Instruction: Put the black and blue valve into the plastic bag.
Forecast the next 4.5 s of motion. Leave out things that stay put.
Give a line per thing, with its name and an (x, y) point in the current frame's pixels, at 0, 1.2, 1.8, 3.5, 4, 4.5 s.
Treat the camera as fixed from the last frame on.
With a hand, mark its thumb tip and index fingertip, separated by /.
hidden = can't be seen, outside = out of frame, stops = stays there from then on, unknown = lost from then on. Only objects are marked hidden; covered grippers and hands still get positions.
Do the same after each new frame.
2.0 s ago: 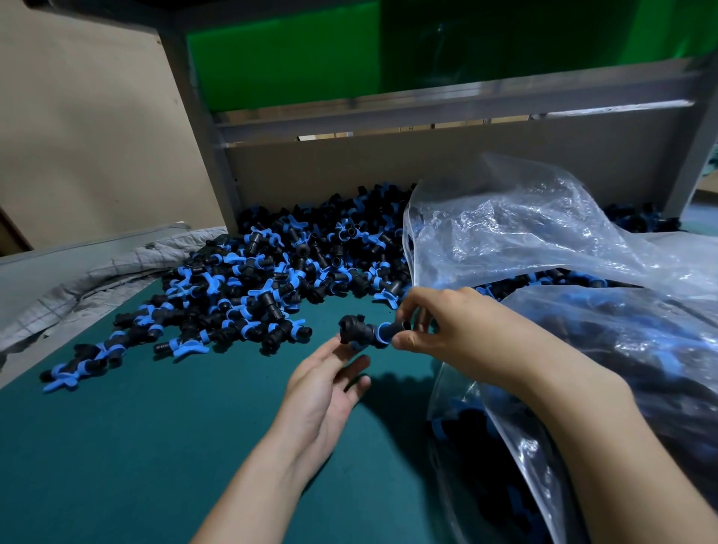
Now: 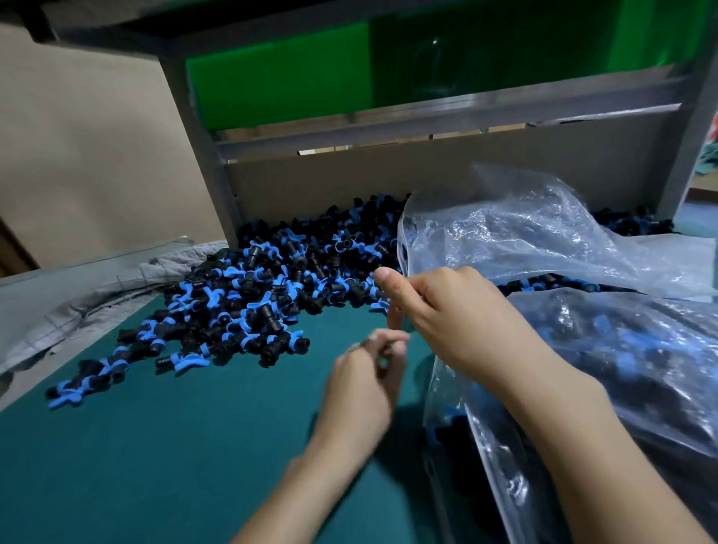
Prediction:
black and blue valve: (280, 345) (370, 341) (366, 346) hidden hidden hidden
clear plastic bag of valves: (583, 395) (569, 391) (569, 391) (589, 395) (578, 396) (569, 394)
left hand: (425, 355)/(431, 354) (326, 325)/(343, 347) (331, 329)/(350, 337) unknown
right hand: (379, 264)/(394, 328) (398, 331)/(414, 345) (391, 342)/(405, 358) (362, 253)/(373, 335) (378, 245)/(380, 322) (381, 297)/(399, 339)

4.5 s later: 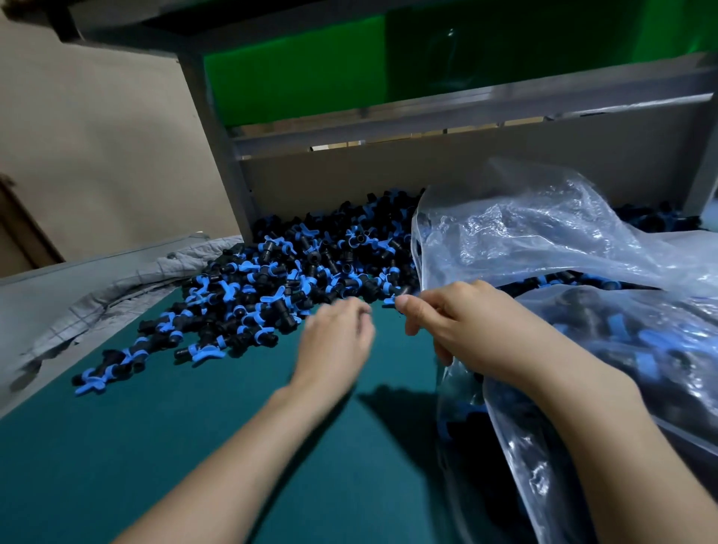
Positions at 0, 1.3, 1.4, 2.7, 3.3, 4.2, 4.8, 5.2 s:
black and blue valve: (280, 311) (388, 352) (390, 352) (399, 358) (487, 424) hidden hidden hidden
black and blue valve: (249, 338) (249, 338) (249, 338) (249, 338) (249, 338) (249, 338) (268, 343) (375, 351)
clear plastic bag of valves: (589, 393) (595, 398) (595, 398) (592, 403) (594, 415) (580, 408) (584, 400) (584, 400)
left hand: (369, 312)/(369, 309) (358, 343)/(364, 357) (358, 344)/(364, 356) (372, 348)/(382, 346) (465, 428)/(476, 416) (379, 370)/(387, 350) (274, 342)/(263, 338) (384, 351)/(369, 339)
right hand: (396, 291)/(413, 334) (416, 342)/(417, 359) (416, 342)/(415, 358) (401, 252)/(409, 326) (409, 215)/(403, 306) (399, 312)/(418, 344) (403, 333)/(412, 343) (401, 355)/(403, 334)

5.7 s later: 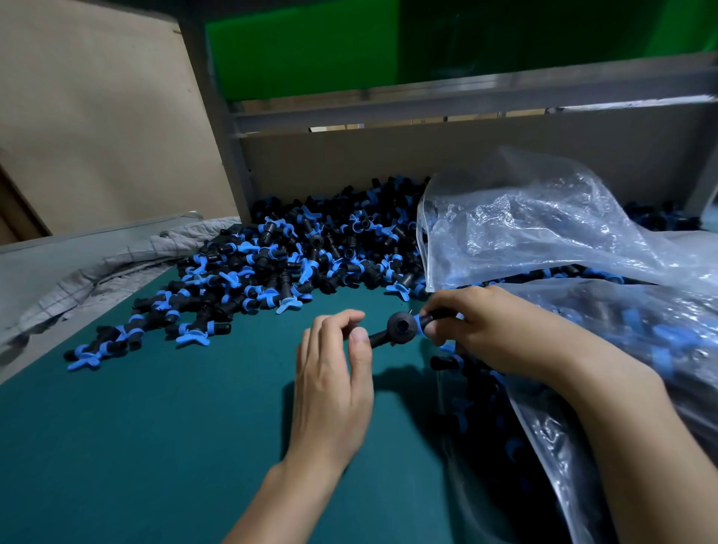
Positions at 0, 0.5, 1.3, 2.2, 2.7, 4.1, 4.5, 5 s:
black and blue valve: (402, 328) (404, 326) (375, 325) (483, 361) hidden hidden hidden hidden
black and blue valve: (197, 330) (197, 330) (197, 330) (197, 330) (197, 330) (212, 333) (257, 357) (381, 359)
left hand: (358, 331)/(362, 313) (367, 332)/(369, 312) (328, 310)/(347, 331) (490, 355)/(474, 358) (489, 386)/(496, 366) (228, 323)/(196, 326) (269, 353)/(247, 345) (341, 325)/(355, 349)
right hand: (426, 323)/(421, 327) (423, 321)/(420, 322) (414, 297)/(424, 326) (417, 247)/(435, 317) (414, 258)/(438, 325) (410, 278)/(431, 332) (404, 288)/(419, 329) (396, 341)/(406, 332)

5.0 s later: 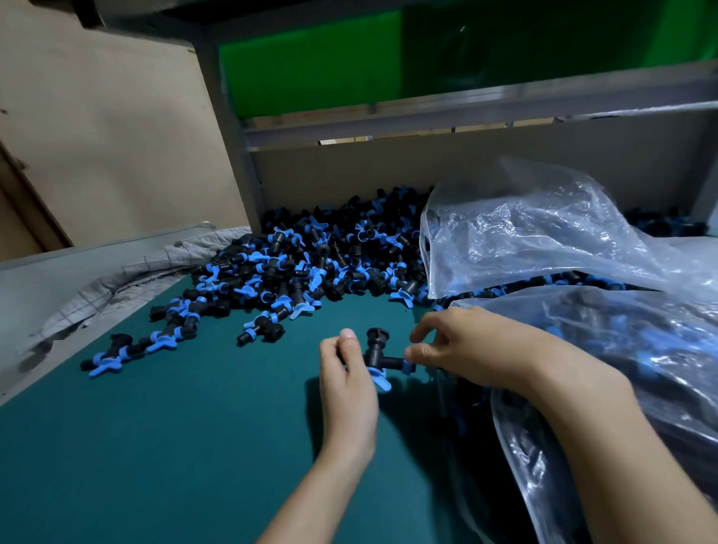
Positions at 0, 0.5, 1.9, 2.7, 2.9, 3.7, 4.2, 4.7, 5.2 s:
black and blue valve: (376, 360) (388, 336) (363, 334) (457, 366) (460, 360) hidden hidden hidden hidden
black and blue valve: (263, 328) (263, 328) (263, 328) (263, 328) (263, 328) (263, 328) (266, 327) (330, 318) (386, 339)
clear plastic bag of valves: (589, 393) (589, 393) (589, 393) (581, 398) (584, 398) (572, 394) stops
left hand: (344, 331)/(358, 354) (362, 325)/(372, 319) (349, 328)/(365, 328) (443, 363)/(447, 364) (446, 351)/(448, 362) (391, 345)/(392, 333) (259, 342)/(239, 321) (296, 330)/(300, 316) (345, 341)/(354, 322)
right hand: (397, 346)/(407, 338) (402, 350)/(418, 334) (400, 306)/(405, 307) (423, 205)/(413, 281) (423, 205)/(412, 279) (407, 238)/(408, 301) (389, 307)/(403, 326) (393, 328)/(395, 322) (411, 333)/(410, 333)

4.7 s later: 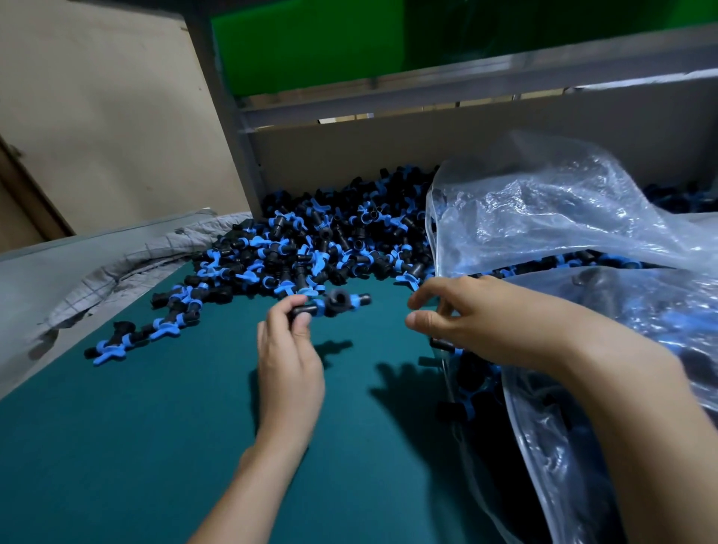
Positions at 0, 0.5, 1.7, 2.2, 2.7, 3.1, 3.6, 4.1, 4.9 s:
black and blue valve: (334, 303) (388, 325) (384, 307) (464, 352) (480, 323) (486, 332) hidden hidden hidden
left hand: (300, 316)/(303, 301) (351, 326)/(359, 306) (360, 324)/(363, 315) (448, 354)/(449, 344) (460, 315)/(462, 313) (468, 341)/(476, 330) (482, 346)/(500, 348) (472, 322)/(480, 328) (315, 302)/(290, 280)
right hand: (401, 312)/(402, 306) (420, 317)/(418, 318) (428, 249)/(439, 296) (432, 189)/(429, 260) (427, 193)/(426, 265) (425, 194)/(425, 269) (428, 193)/(429, 267) (419, 208)/(421, 274) (405, 286)/(417, 308)

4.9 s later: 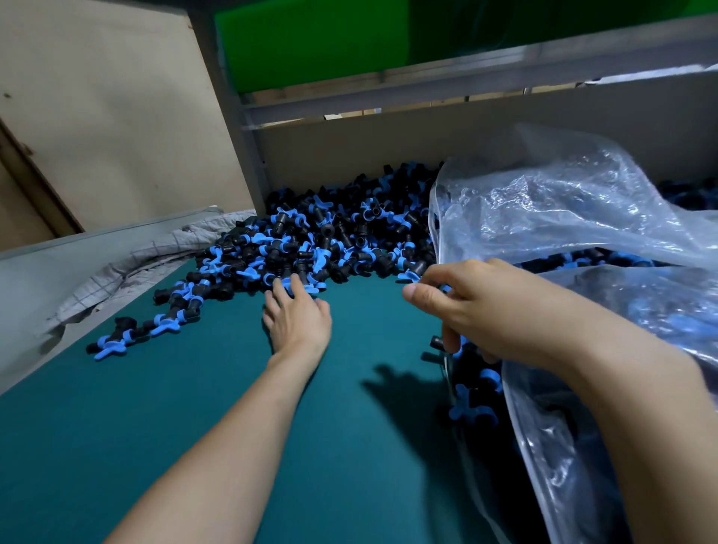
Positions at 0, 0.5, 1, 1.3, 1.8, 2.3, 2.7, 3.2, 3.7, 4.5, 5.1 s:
black and blue valve: (303, 280) (310, 285) (381, 312) (396, 317) (388, 325) (381, 315) (373, 316) (442, 361) hidden hidden hidden
clear plastic bag of valves: (595, 381) (595, 381) (595, 381) (595, 381) (595, 381) (595, 381) (599, 383) (601, 383) (605, 385) (614, 386) (604, 387)
left hand: (316, 299)/(290, 277) (302, 296)/(297, 291) (366, 337)/(358, 325) (387, 338)/(377, 324) (380, 328)/(382, 319) (366, 324)/(370, 309) (353, 311)/(369, 312) (431, 348)/(436, 341) (459, 330)/(466, 316) (523, 395)/(540, 367) (406, 340)/(411, 322)
right hand: (402, 284)/(416, 306) (409, 290)/(419, 307) (413, 302)/(418, 294) (427, 315)/(427, 315) (426, 325)/(428, 320) (416, 309)/(426, 317) (426, 241)/(449, 305) (451, 158)/(436, 245) (438, 168)/(435, 258) (431, 176)/(438, 271) (421, 195)/(432, 280)

